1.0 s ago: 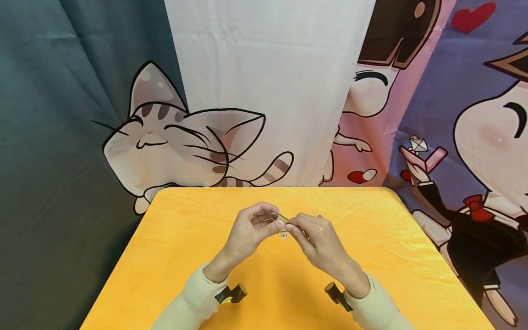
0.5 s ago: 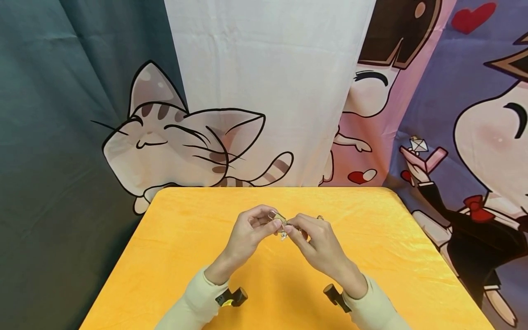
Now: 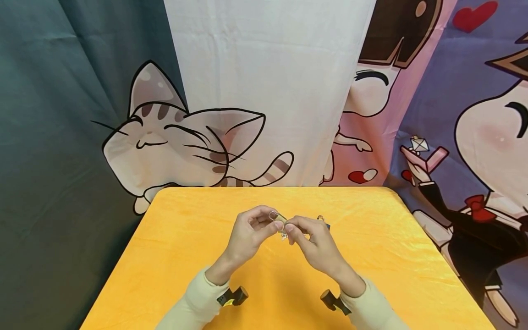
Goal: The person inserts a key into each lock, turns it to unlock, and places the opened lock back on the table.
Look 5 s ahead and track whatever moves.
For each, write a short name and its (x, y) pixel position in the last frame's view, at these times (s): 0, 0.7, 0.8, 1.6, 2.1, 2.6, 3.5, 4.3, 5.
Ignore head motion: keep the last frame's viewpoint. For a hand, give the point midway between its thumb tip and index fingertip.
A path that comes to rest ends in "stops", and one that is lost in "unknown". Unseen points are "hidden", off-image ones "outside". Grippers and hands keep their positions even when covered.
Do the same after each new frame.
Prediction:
small brass padlock with key: (280, 220) (279, 220) (279, 220) (277, 222) (278, 226) (279, 226) (280, 224) (261, 228) (265, 227)
left hand: (281, 223) (281, 224) (281, 223) (281, 226) (281, 229) (278, 229) (275, 227) (260, 229) (264, 228)
right hand: (285, 232) (285, 233) (284, 232) (286, 227) (281, 228) (286, 226) (287, 222) (292, 212) (285, 219)

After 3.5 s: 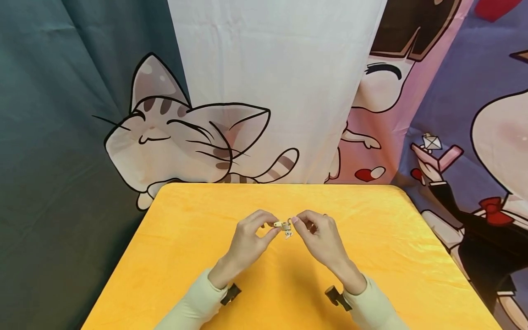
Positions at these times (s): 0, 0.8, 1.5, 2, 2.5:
small brass padlock with key: (285, 225) (265, 227) stops
left hand: (280, 228) (264, 228) stops
right hand: (292, 223) (298, 213) (291, 220) stops

